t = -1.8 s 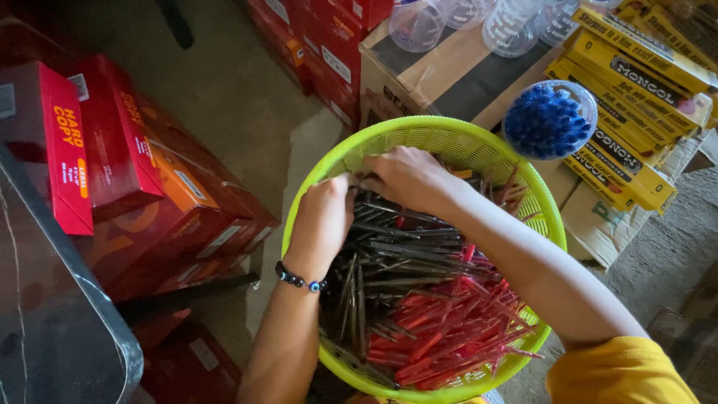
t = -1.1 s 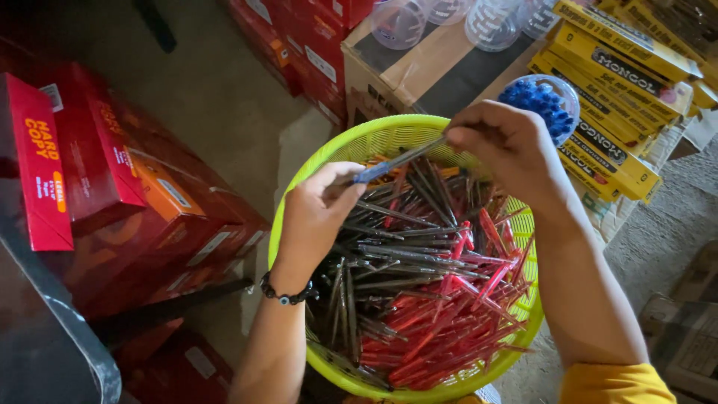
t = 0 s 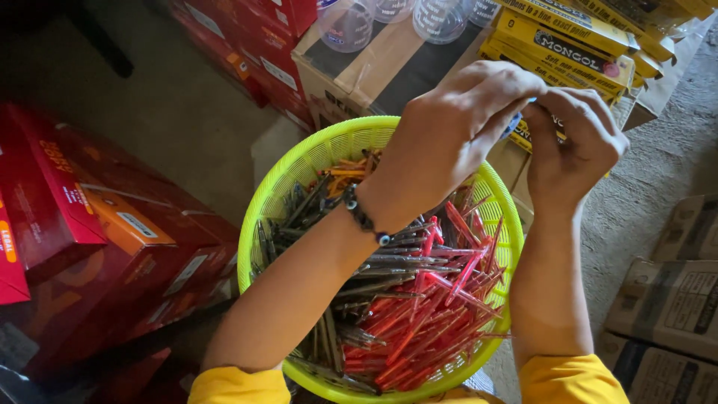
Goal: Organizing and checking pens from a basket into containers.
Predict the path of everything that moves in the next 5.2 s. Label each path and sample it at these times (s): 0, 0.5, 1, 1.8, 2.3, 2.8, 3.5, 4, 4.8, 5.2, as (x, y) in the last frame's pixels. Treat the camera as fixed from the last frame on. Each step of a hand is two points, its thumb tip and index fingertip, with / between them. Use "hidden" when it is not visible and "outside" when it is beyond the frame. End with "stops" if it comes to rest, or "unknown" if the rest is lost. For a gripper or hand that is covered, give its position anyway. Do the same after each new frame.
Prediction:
blue-capped pen: hidden hidden hidden hidden hidden hidden hidden (363, 181) (540, 60) (519, 66)
left hand: (514, 110)/(528, 85) (523, 108)/(541, 74) (512, 94)/(518, 77) (504, 96)/(519, 82) (490, 96)/(511, 72) (298, 188)/(288, 170) (273, 201)/(277, 193) (323, 204)/(325, 193) (560, 68)/(559, 39) (528, 68)/(526, 50)
right hand: (535, 110)/(541, 103) (538, 101)/(542, 91) (524, 106)/(530, 93) (528, 94)/(535, 89) (537, 97)/(541, 93) (407, 135)/(407, 130) (299, 189)/(290, 177) (418, 163)/(413, 154) (545, 80)/(531, 58) (534, 83)/(524, 68)

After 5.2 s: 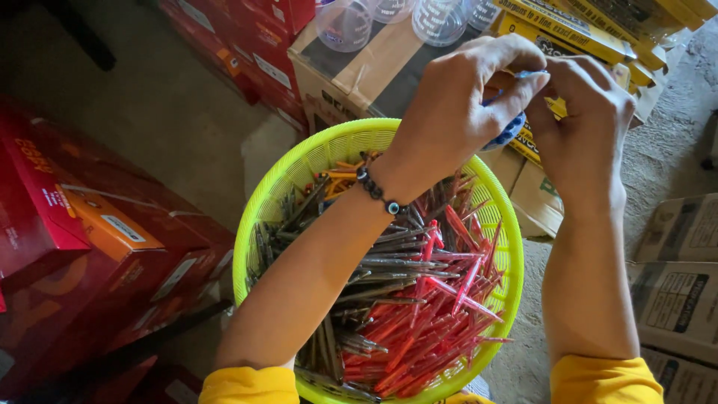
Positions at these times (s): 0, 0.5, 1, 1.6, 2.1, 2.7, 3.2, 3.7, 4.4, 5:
clear cup full of blue pens: (504, 129) (504, 129) (504, 129) (504, 129) (503, 115) (482, 57) (440, 72) (435, 71) (428, 70) (417, 59)
clear plastic Matrix cup: (343, 24) (343, 24) (343, 24) (343, 24) (343, 24) (343, 24) (343, 24) (343, 24) outside (329, 35)
left hand: (538, 79)/(536, 60) (512, 80)/(509, 72) (512, 80)/(513, 69) (512, 81)/(504, 77) (460, 110)/(456, 111) (437, 60)/(438, 20) (403, 94)/(402, 66) (402, 102)/(385, 77) (365, 39)/outside (350, 65)/(326, 47)
right hand: (540, 94)/(531, 78) (531, 87)/(531, 74) (528, 89)/(528, 77) (530, 94)/(523, 78) (527, 134)/(540, 105) (524, 49)/(518, 25) (489, 71)/(474, 62) (447, 117)/(450, 87) (430, 120)/(449, 86) (423, 111)/(443, 75)

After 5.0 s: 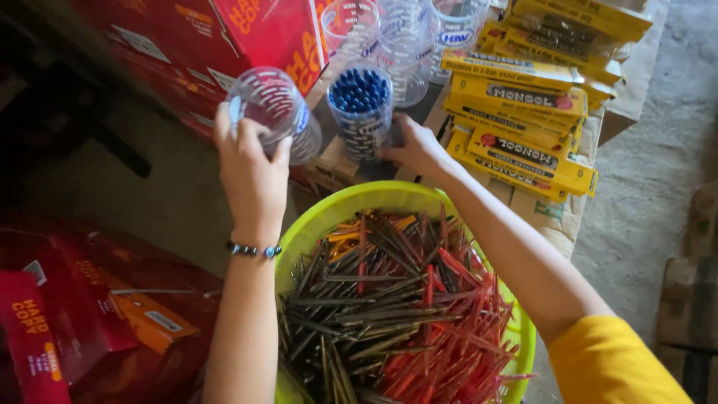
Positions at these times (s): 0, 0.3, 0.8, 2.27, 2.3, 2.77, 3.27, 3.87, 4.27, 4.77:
clear cup full of blue pens: (361, 110) (333, 100) (297, 91) stops
clear plastic Matrix cup: (274, 116) (264, 140) (326, 127) (347, 135) stops
black pen: hidden hidden hidden hidden hidden hidden hidden hidden (346, 280) (324, 246)
left hand: (289, 139)/(263, 132) (285, 170)/(257, 164) (336, 164)/(311, 156) (308, 208)/(304, 193) (307, 209)/(303, 193) (307, 215)/(304, 202) (313, 216)/(311, 201) (299, 217)/(298, 206) (301, 220)/(304, 215) (312, 219)/(305, 197)
right hand: (378, 153)/(390, 117) (354, 142)/(363, 114) (361, 138)/(345, 120) unknown

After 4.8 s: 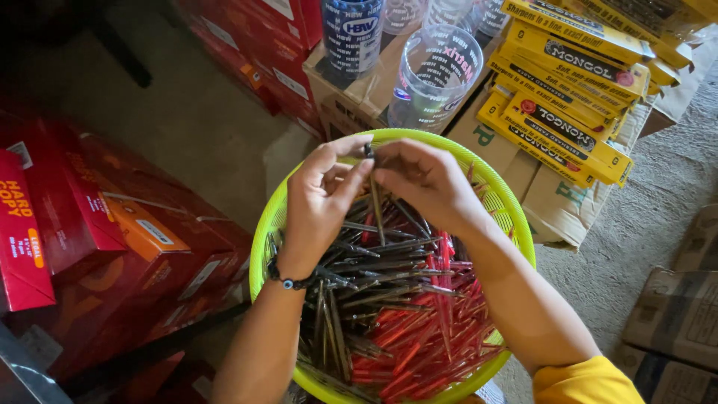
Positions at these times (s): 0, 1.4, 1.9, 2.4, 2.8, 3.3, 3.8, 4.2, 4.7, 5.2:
clear plastic Matrix cup: (435, 79) (520, 107) (534, 103) (522, 103) (517, 104) stops
black pen: (375, 195) (522, 129) (506, 142) (505, 133) (504, 130) (503, 128) (503, 128) (503, 128) (503, 128) hidden
small bunch of black pens: hidden hidden hidden hidden hidden hidden hidden (408, 209) (442, 168) (502, 132)
left hand: (369, 164)/(366, 139) (483, 97)/(502, 60) (506, 115)/(520, 68) (485, 111)/(499, 65) (490, 111)/(494, 61) (486, 113)/(482, 71) (398, 223)/(401, 213) (404, 183)/(402, 172) (414, 189)/(420, 166) (485, 147)/(501, 122)
right hand: (380, 178)/(375, 159) (525, 135)/(526, 116) (516, 162)/(513, 142) (520, 143)/(515, 131) (515, 137)/(511, 124) (522, 151)/(520, 138) (421, 239)/(416, 222) (433, 225)/(434, 213) (463, 171)/(466, 150) (505, 147)/(511, 126)

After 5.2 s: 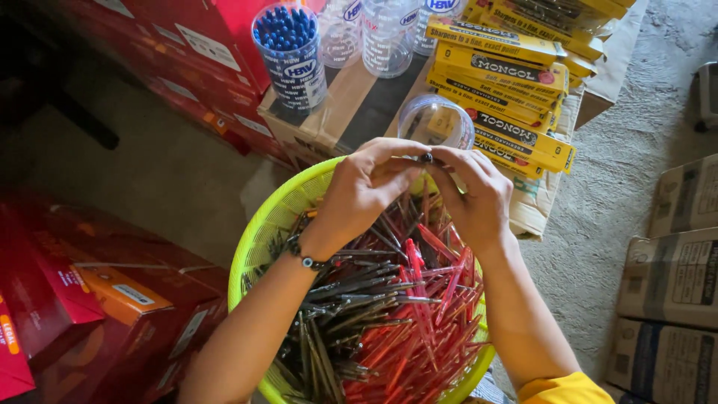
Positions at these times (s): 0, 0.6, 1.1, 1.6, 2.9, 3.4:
left hand: (413, 175)/(422, 150) (409, 191)/(421, 156) (408, 193)/(421, 156) (395, 194)/(403, 176) (348, 211)/(345, 199) (343, 200)/(336, 196)
right hand: (433, 170)/(433, 151) (433, 173)/(434, 157) (431, 177)/(432, 158) (425, 180)/(425, 163) (380, 244)/(382, 225) (376, 234)/(373, 209)

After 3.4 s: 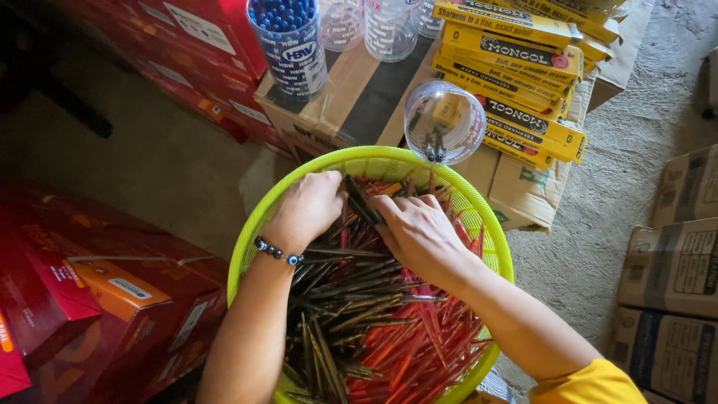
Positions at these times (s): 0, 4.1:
small bunch of black pens: (362, 202) (358, 169)
left hand: (342, 193)/(336, 189) (346, 334)/(342, 298)
right hand: (377, 230)/(374, 204) (396, 197)/(389, 174)

